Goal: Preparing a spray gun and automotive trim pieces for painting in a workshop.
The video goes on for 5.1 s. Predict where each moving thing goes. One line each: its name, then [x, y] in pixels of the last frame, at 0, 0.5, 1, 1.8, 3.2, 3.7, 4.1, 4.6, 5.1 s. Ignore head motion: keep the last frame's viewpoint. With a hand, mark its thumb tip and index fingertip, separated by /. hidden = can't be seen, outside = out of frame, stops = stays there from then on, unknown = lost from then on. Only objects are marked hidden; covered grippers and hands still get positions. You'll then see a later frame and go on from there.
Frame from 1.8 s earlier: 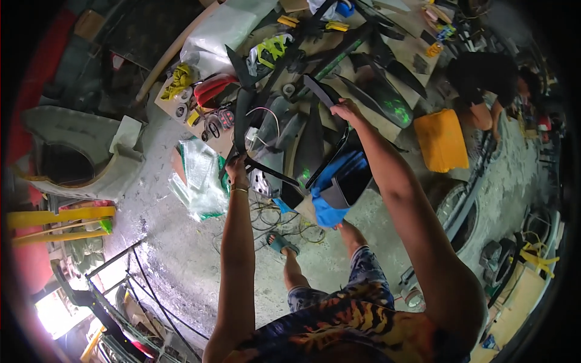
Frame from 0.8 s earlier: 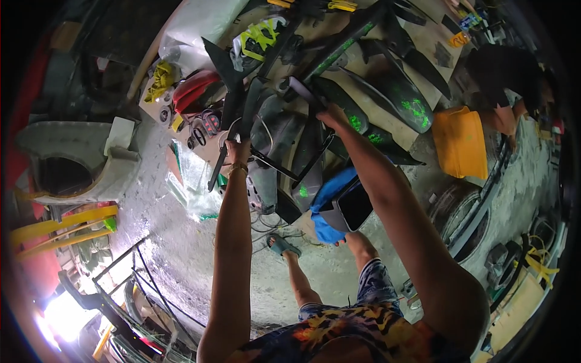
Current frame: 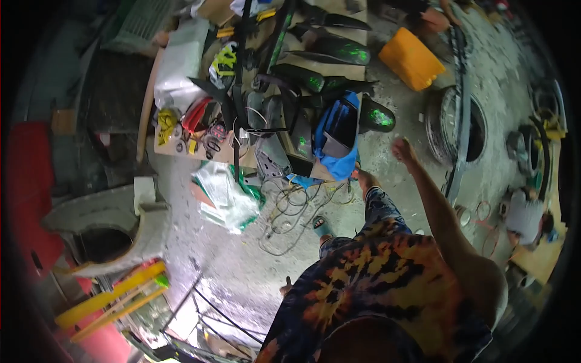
left hand: [290, 269]/[293, 277] [254, 227]/[255, 230] [322, 236]/[317, 236] [466, 340]/[470, 339] unknown
right hand: [390, 144]/[392, 145] [383, 272]/[383, 270] [354, 310]/[353, 308] outside unknown

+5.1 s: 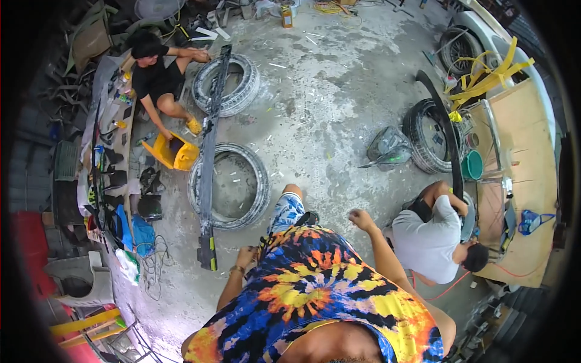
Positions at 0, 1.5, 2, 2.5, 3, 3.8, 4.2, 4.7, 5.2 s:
gold rectangular solvent can: [287, 16] [287, 16] [287, 16] [287, 16] [290, 15] [295, 13] [309, 21] [341, 51] [372, 62]
left hand: [255, 249]/[256, 253] [288, 69]/[288, 72] [282, 3]/[282, 5] [305, 14]/[308, 14] [291, 11]/[293, 12] [294, 8]/[294, 9] [306, 13]/[307, 15] [335, 41]/[336, 42] [366, 59]/[369, 57]
right hand: [349, 218]/[351, 216] [340, 15]/[340, 17] [312, 1]/[313, 2] [291, 6]/[291, 6] [289, 3]/[288, 2] outside outside [286, 1]/[286, 2] [234, 66]/[235, 64]

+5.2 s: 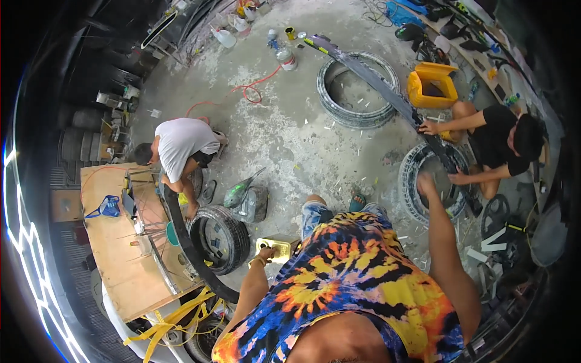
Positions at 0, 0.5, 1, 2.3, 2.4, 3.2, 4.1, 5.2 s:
gold rectangular solvent can: [273, 250] [235, 185] [210, 98] [228, 18] [228, 18] [238, 18] [245, 13] [250, 16]
blue spray gun with white cup: [273, 41] [273, 41] [273, 41] [273, 41] [273, 41] [274, 44] [270, 29] [276, 40]
red air hose: [261, 81] [261, 81] [261, 81] [282, 58] [283, 58] [296, 73] [293, 61] [295, 77]
left hand: [277, 248]/[275, 252] [247, 183]/[248, 186] [205, 102]/[207, 105] [226, 24]/[226, 24] [227, 23]/[228, 24] [233, 24]/[234, 23] [240, 22]/[246, 14] [257, 23]/[261, 21]
right hand: [419, 177]/[419, 180] [346, 100]/[347, 101] [312, 73]/[315, 74] [260, 34]/[261, 37] [261, 33]/[262, 35] [273, 43]/[278, 39] [270, 31]/[269, 25] [273, 41]/[275, 36]

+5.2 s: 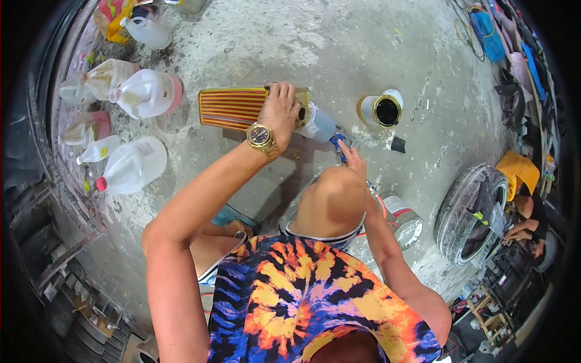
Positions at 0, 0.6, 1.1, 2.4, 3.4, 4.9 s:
gold rectangular solvent can: [252, 108] [210, 109] [202, 123] [220, 128] stops
blue spray gun with white cup: [329, 132] [313, 99] [327, 80] [336, 95] [345, 84] [334, 67]
red air hose: [381, 205] hidden hidden [354, 187] hidden [348, 189]
left hand: [282, 118]/[291, 98] [196, 146]/[202, 99] [197, 158]/[190, 113] [341, 126]/[325, 41] [227, 112]/[220, 90] [227, 110]/[227, 89]
right hand: [346, 163]/[341, 140] [325, 132]/[327, 121] [328, 110]/[332, 99] [325, 121]/[331, 101] [340, 101]/[353, 96] [326, 113]/[333, 99]

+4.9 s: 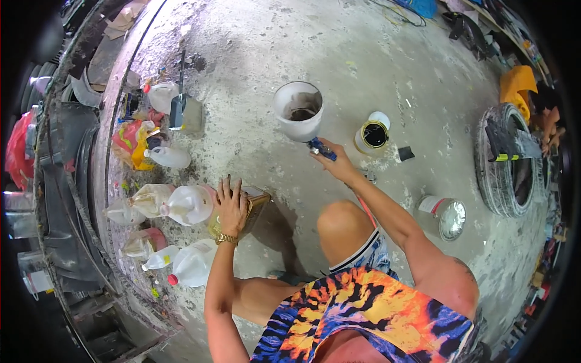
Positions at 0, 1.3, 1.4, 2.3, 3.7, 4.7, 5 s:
blue spray gun with white cup: [305, 124] [301, 124] [298, 129] [295, 124] [302, 159] [334, 87] [335, 86]
red air hose: [368, 211] [376, 221] hidden hidden hidden [345, 192] [343, 193]
right hand: [318, 163]/[318, 149] [315, 158]/[313, 142] [314, 158]/[312, 141] [312, 153]/[310, 133] [318, 172]/[314, 156] [316, 122]/[323, 115] [316, 124]/[322, 122]

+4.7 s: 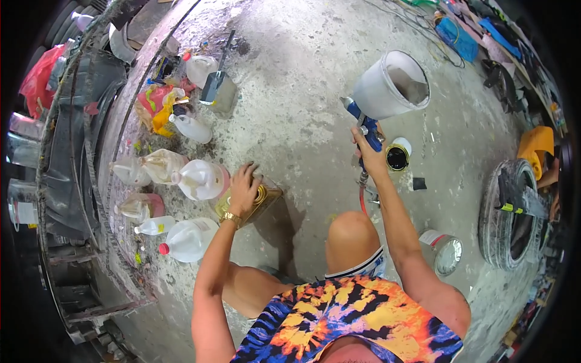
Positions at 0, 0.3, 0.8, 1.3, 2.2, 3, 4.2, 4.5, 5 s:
blue spray gun with white cup: [377, 102] [379, 101] [371, 123] [333, 135] [344, 121] [362, 119] [350, 138] [344, 133] [351, 135]
red air hose: [363, 203] [361, 203] [360, 205] [344, 209] [374, 220] [363, 206] [376, 234] [379, 240] [378, 234]
left hand: [262, 179]/[256, 166] [334, 167]/[336, 161] [351, 174]/[355, 168] [342, 181]/[347, 171] [254, 209]/[241, 171] stops
right hand: [353, 129]/[359, 125] [352, 131]/[358, 131] [344, 145]/[348, 146] [330, 159]/[336, 143] [342, 154]/[345, 143] [344, 145]/[350, 138] [349, 159]/[356, 148] [344, 168]/[346, 156] [345, 166]/[348, 155]

